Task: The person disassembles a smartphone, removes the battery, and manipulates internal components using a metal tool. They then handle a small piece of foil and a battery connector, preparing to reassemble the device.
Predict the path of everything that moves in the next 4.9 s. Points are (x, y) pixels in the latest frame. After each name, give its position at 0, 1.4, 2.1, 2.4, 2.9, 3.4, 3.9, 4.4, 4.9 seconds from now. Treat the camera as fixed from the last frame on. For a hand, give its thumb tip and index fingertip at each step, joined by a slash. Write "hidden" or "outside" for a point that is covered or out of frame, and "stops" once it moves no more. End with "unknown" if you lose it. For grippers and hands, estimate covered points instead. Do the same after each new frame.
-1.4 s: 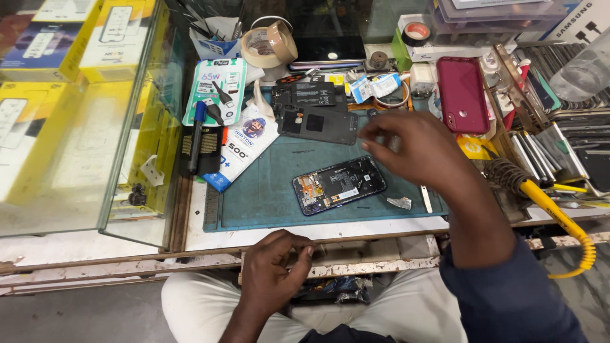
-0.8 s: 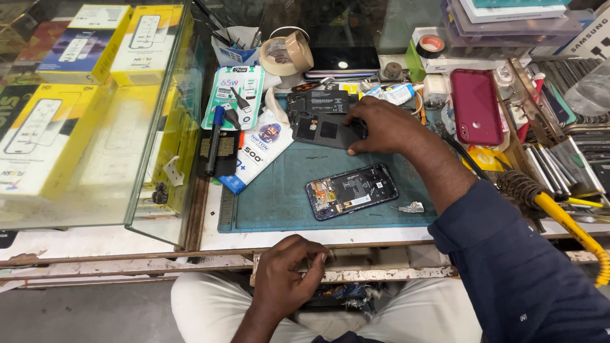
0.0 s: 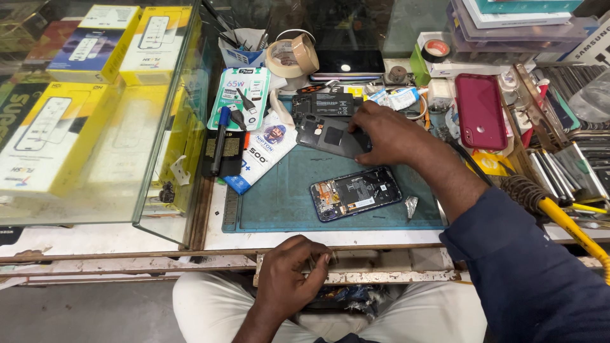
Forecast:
black phone back cover: (333, 137) (335, 149) (337, 156) stops
left hand: (325, 258)/(326, 253) (283, 150)/(278, 131) (299, 132)/(293, 122) (309, 124)/(304, 114) (322, 129)/(324, 82) (320, 126)/(319, 93) (318, 121)/(315, 86) stops
right hand: (361, 163)/(353, 131) (368, 166)/(347, 137) (341, 126)/(335, 101) (344, 126)/(335, 101) (346, 125)/(336, 100) (346, 118)/(346, 95) (358, 121)/(356, 114) (346, 125)/(343, 122) (345, 124)/(344, 121)

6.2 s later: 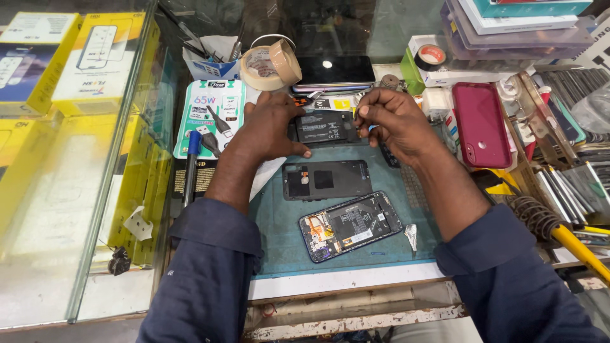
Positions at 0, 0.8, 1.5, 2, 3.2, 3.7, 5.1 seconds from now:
small blue phone component: (356, 114) (339, 120) (337, 124) (332, 131) (361, 221) (363, 293) (356, 288)
left hand: (305, 159)/(304, 113) (332, 125)/(332, 121) (327, 127)/(330, 129) (324, 130)/(322, 129) (354, 232)/(353, 231) (356, 310)/(358, 304) (345, 302)/(346, 296)
right hand: (362, 107)/(362, 110) (349, 112)/(347, 115) (348, 116)/(344, 120) (342, 128)/(339, 129) (376, 222)/(369, 217) (376, 297)/(369, 291) (374, 304)/(372, 293)

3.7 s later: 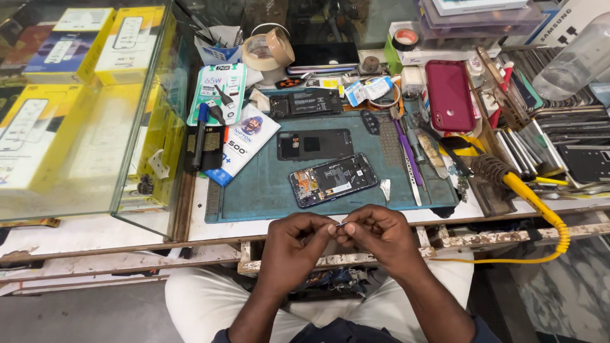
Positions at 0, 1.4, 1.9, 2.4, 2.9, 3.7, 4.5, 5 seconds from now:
small blue phone component: (340, 225) (333, 219) (336, 233) (339, 235) (334, 240) (337, 249) stops
left hand: (331, 229)/(333, 226) (322, 224)/(323, 222) (327, 233)/(330, 227) (333, 238)/(335, 234) (329, 242)/(331, 245) (330, 247)/(332, 250) stops
right hand: (350, 227)/(346, 223) (347, 227)/(346, 220) (345, 241)/(341, 234) (347, 244)/(345, 234) (344, 258)/(339, 234) (343, 260)/(339, 239) stops

